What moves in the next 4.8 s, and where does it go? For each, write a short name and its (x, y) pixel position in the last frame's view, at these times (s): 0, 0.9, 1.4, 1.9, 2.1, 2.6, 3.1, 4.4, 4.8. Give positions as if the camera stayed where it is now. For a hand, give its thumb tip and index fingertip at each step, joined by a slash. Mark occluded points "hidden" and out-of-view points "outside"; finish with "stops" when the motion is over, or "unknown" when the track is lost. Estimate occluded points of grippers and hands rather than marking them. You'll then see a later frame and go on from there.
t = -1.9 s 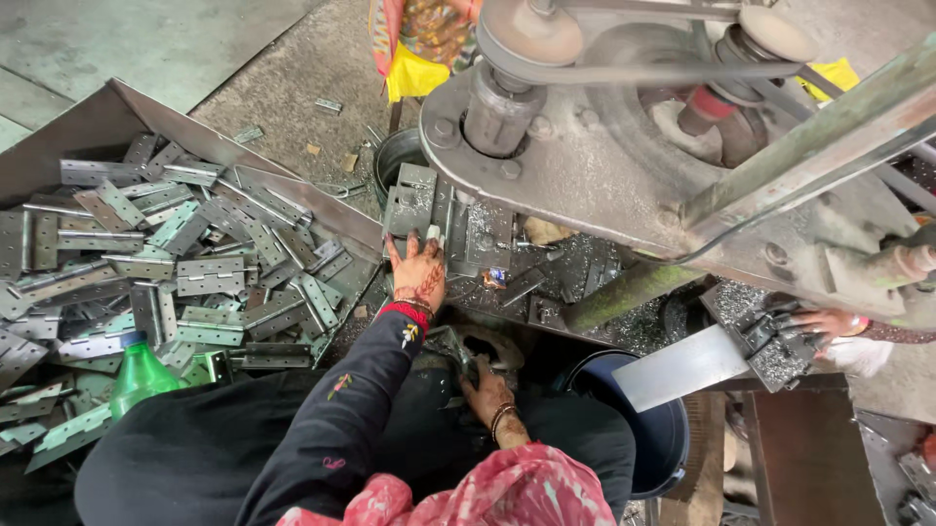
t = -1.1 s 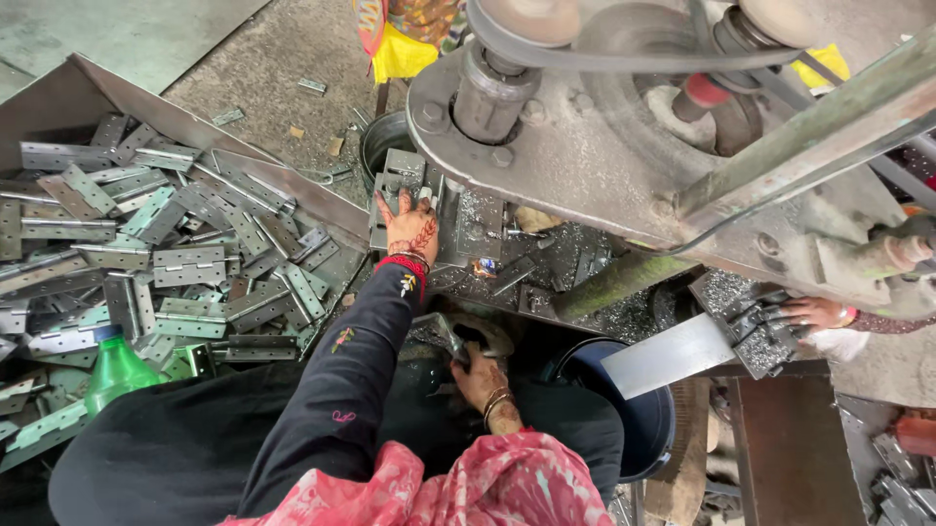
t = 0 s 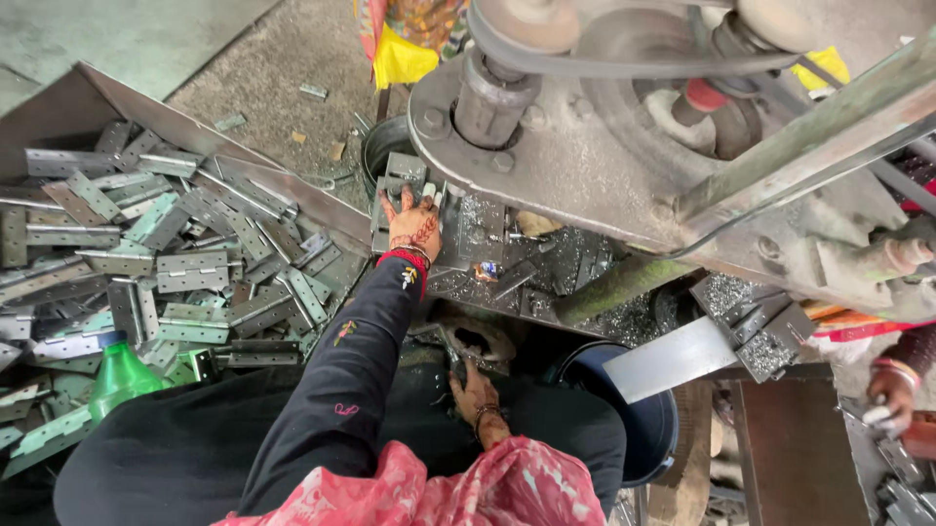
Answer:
steel butt hinge: (437, 202) (433, 250) (466, 254) (440, 241) (437, 239) (430, 227) (434, 213) (434, 203) (419, 224)
left hand: (432, 227)/(435, 206) (423, 287)/(427, 268) (430, 258)/(428, 233) (433, 290)/(431, 254) (430, 277)/(427, 257) (423, 272)/(424, 244) (426, 245)/(429, 229) (430, 237)/(432, 213) (415, 252)/(417, 225)
right hand: (447, 370)/(465, 349) (458, 363)/(471, 345) (486, 272)/(498, 256) (456, 296)/(448, 266) (461, 309)/(457, 282) (440, 378)/(462, 353) (453, 371)/(472, 348) (446, 368)/(466, 346) (452, 363)/(468, 345)

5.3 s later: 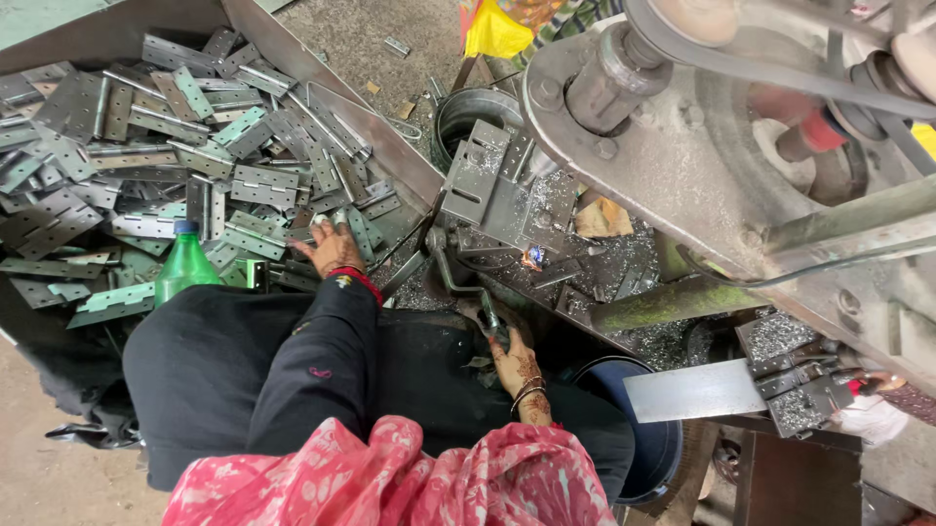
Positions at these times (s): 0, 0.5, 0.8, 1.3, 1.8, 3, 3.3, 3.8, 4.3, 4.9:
steel butt hinge: hidden (304, 231) (312, 220) (398, 179) (515, 188) (510, 199) (511, 195) (513, 185) stops
bent metal lever handle: (486, 301) (495, 301) (494, 301) (499, 299) (504, 300) (494, 321) (490, 322) (496, 308) (499, 315) (497, 323)
left hand: (349, 232)/(343, 213) (331, 234)/(329, 210) (331, 241)/(321, 206) (393, 192)/(391, 150) (493, 232)/(506, 198) (497, 224)/(504, 201) (495, 218)/(503, 200) (498, 215)/(503, 197) (505, 208)/(508, 195) (501, 215)/(509, 199)

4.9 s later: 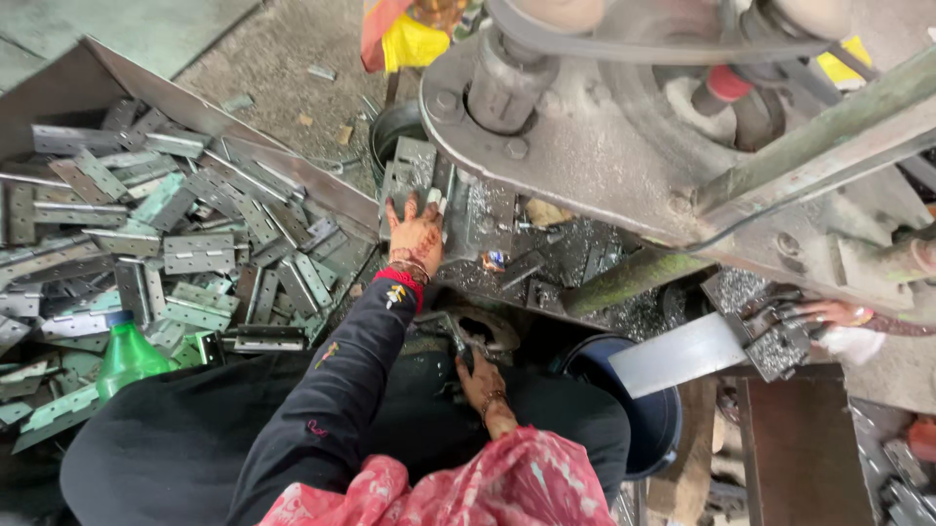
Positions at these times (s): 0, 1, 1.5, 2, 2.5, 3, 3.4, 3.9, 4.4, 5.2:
steel butt hinge: (446, 193) (440, 195) (439, 244) (470, 239) (445, 223) (438, 207) (442, 202) (452, 188) (451, 177) (449, 186)
left hand: (437, 231)/(442, 213) (432, 235)/(433, 219) (430, 270)/(434, 251) (429, 251)/(431, 235) (434, 261)/(436, 232) (430, 243)/(432, 229) (431, 244)/(436, 222) (441, 222)/(447, 202) stops
right hand: (456, 354)/(472, 336) (457, 352)/(473, 336) (460, 354)/(473, 340) (489, 265)/(496, 254) (462, 276)/(459, 252) (451, 358)/(472, 337) (450, 355)/(468, 332) (458, 355)/(476, 333) stops

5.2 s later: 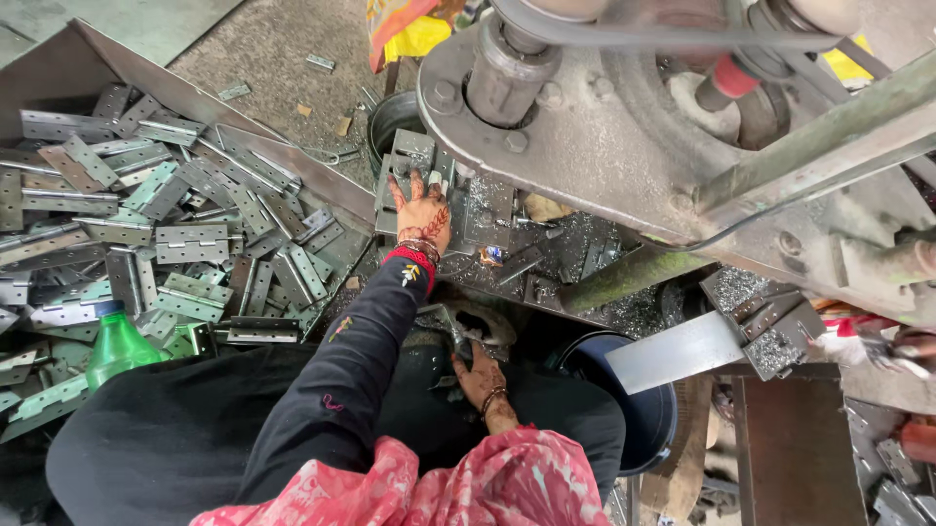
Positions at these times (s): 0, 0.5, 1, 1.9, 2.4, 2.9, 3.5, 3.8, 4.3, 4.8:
steel butt hinge: (448, 178) (452, 170) (315, 231) hidden hidden hidden hidden hidden hidden hidden
steel butt hinge: (298, 275) (298, 275) (298, 275) (284, 272) (349, 219) (457, 208) (451, 197) (444, 198) (450, 189) (444, 186)
bent metal lever handle: (455, 330) (459, 323) (442, 310) (447, 310) (454, 311) (462, 314) (465, 332) (456, 324) stops
left hand: (437, 216)/(439, 199) (442, 208)/(443, 190) (329, 239)/(314, 221) (291, 274)/(240, 249) (347, 219)/(309, 186) (459, 242)/(441, 215) (439, 227)/(440, 208) (430, 240)/(433, 213) (436, 235)/(439, 211) (432, 221)/(436, 204)

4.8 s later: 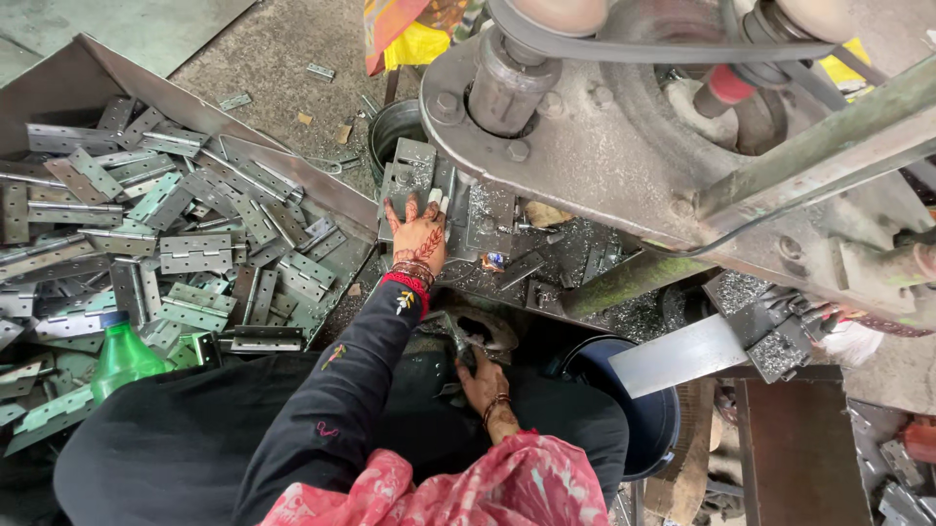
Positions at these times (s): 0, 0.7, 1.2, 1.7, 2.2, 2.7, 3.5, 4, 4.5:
steel butt hinge: (448, 194) (449, 191) (446, 194) (448, 198) (447, 189) (447, 191) (446, 181) (447, 175) (454, 175)
left hand: (435, 229)/(439, 213) (436, 224)/(439, 207) (436, 229)/(441, 205) (436, 236)/(439, 216) (438, 231)/(440, 218) (440, 241)/(439, 233) (438, 223)/(439, 212) (438, 210)/(439, 199) (442, 203)/(444, 191)

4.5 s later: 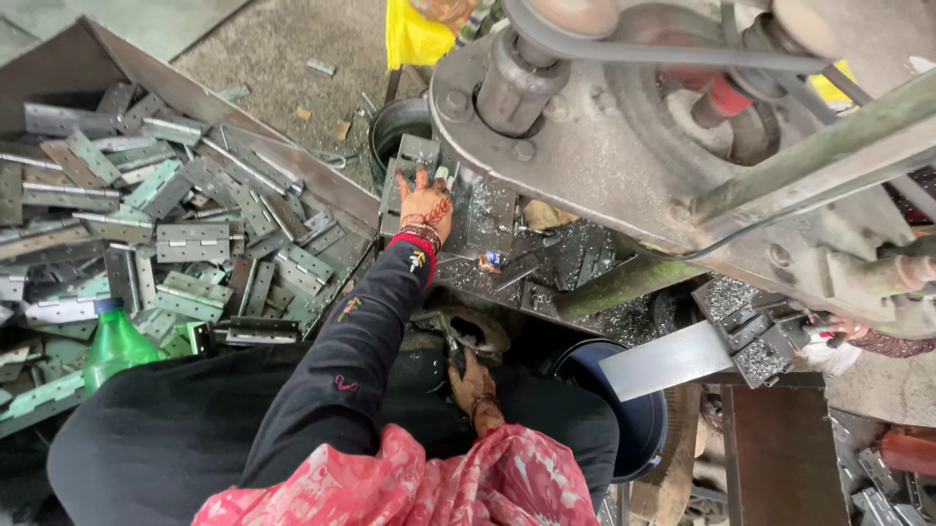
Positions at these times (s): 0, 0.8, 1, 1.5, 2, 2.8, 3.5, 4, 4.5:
steel butt hinge: (455, 178) (439, 242) (444, 252) (464, 235) (443, 223) (443, 201) (443, 182) (450, 187) (452, 182)
left hand: (441, 206)/(444, 194) (426, 280)/(430, 260) (433, 281)/(441, 261) (422, 244)/(422, 215) (435, 252)/(435, 236) (432, 234)/(437, 215) (434, 215)/(436, 202) (436, 226)/(438, 216) (442, 213)/(444, 196)
right hand: (446, 363)/(465, 345) (455, 363)/(472, 345) (458, 347)/(472, 330) (482, 256)/(494, 242) (460, 316)/(469, 289) (444, 369)/(463, 337) (446, 363)/(462, 337) stops

